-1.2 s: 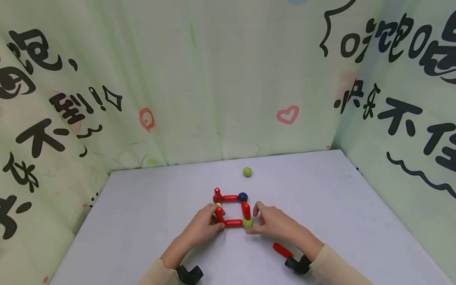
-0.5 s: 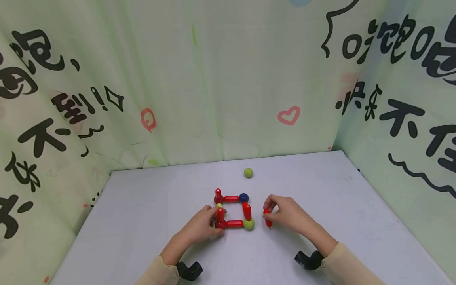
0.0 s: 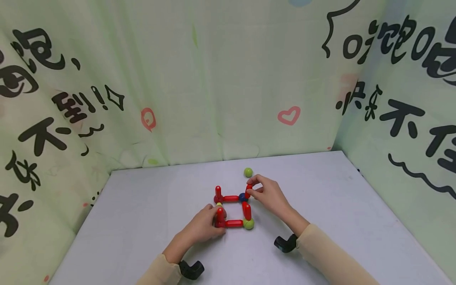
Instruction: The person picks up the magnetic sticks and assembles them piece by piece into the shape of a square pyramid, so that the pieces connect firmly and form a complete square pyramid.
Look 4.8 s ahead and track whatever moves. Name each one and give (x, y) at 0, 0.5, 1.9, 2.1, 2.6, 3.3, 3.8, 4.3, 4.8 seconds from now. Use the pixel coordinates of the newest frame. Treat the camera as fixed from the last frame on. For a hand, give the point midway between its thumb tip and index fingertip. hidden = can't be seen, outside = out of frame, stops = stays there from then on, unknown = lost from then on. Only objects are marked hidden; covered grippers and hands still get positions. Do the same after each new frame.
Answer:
red magnetic stick: (248, 192) (245, 190) (244, 191) (242, 193) (239, 197) stops
green magnetic ball: (248, 172) (248, 172) (256, 194) (253, 195) (253, 198) (259, 209) (255, 207) (236, 190) (232, 200)
left hand: (232, 223) (232, 223) (229, 191) (231, 193) (230, 196) (232, 212) (234, 210) (234, 211) (232, 200)
right hand: (253, 187) (250, 181) (247, 191) (245, 193) (246, 195) (251, 211) (249, 209) (240, 191) (242, 199)

